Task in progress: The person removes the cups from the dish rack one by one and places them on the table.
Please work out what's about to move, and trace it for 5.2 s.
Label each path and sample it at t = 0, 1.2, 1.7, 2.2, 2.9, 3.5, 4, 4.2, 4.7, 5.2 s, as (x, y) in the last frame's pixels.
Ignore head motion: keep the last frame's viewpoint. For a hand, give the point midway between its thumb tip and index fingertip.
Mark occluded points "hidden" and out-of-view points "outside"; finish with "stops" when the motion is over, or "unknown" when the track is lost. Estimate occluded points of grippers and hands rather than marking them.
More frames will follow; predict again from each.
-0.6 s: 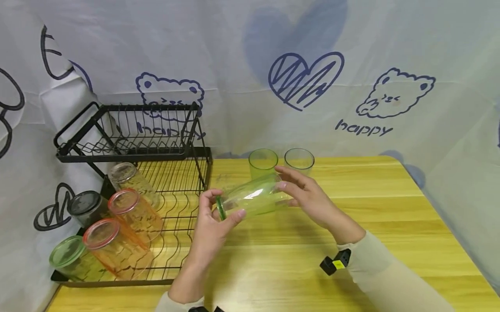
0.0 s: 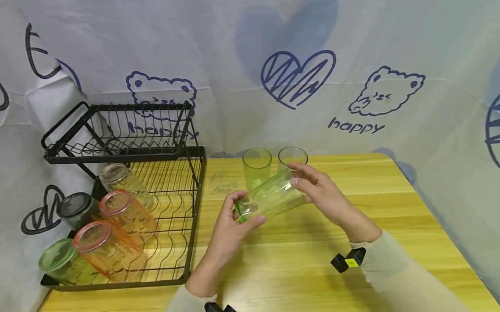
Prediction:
green translucent cup: (270, 197) (282, 206) (309, 194) (332, 175) (321, 171) stops
left hand: (253, 201) (247, 208) (199, 212) (192, 216) (196, 222) (197, 224) (201, 231) (199, 229) stops
right hand: (285, 171) (281, 191) (307, 181) (325, 164) (313, 157) stops

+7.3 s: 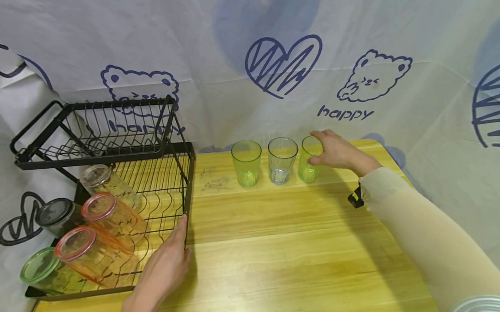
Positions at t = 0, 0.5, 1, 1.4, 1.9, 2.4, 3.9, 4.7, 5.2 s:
orange translucent cup: (94, 257) (94, 257) (94, 257) (94, 257) (94, 257) (94, 257) (96, 259) (106, 234) (155, 216)
left hand: (188, 227) (188, 227) (188, 227) (188, 227) (186, 226) (148, 215) (94, 228) (104, 216) (152, 205)

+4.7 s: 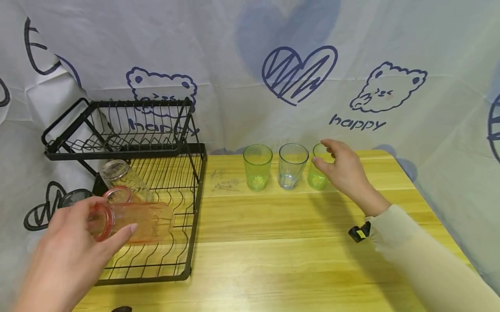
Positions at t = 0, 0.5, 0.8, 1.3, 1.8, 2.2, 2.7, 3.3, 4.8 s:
orange translucent cup: (131, 223) (177, 209) (199, 206) (230, 207) (242, 203) (246, 200) (250, 201) (259, 204) (321, 192)
left hand: (123, 209) (167, 201) (187, 201) (213, 206) (222, 206) (225, 205) (233, 207) (244, 212) (237, 211)
right hand: (312, 151) (304, 156) (298, 160) (282, 169) (260, 176) (260, 178) (261, 182) (266, 185) (318, 182)

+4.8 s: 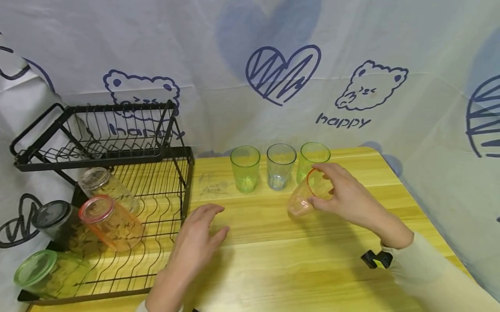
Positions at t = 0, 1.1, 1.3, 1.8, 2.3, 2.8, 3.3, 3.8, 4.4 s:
orange translucent cup: (307, 194) (348, 170) (347, 167) (343, 165) stops
left hand: (226, 215) (182, 227) (183, 230) (185, 235) stops
right hand: (306, 182) (342, 157) (342, 154) (336, 152) stops

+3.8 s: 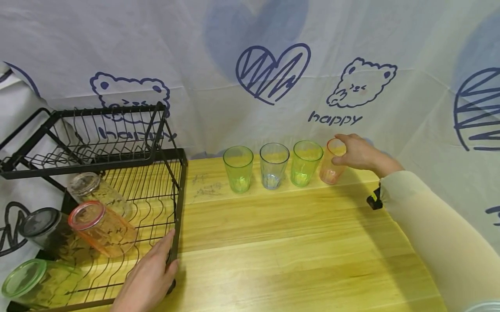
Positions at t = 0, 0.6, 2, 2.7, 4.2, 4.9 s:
left hand: (180, 239) (179, 239) (179, 237) (117, 207) (106, 212) (102, 214)

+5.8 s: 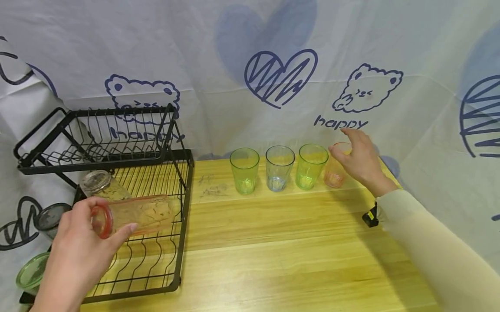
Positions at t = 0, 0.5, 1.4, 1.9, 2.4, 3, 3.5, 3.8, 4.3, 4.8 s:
orange translucent cup: (136, 216) (169, 215) (222, 219) (237, 222) (238, 222) (245, 224) (251, 218) (259, 208) (267, 194) (259, 196)
left hand: (125, 211) (157, 208) (206, 217) (218, 222) (218, 223) (229, 226) (224, 223) (197, 222) (184, 237) (185, 243)
right hand: (330, 138) (317, 141) (274, 168) (256, 189) (254, 199) (257, 200) (258, 197) (263, 189) (263, 182) (253, 185)

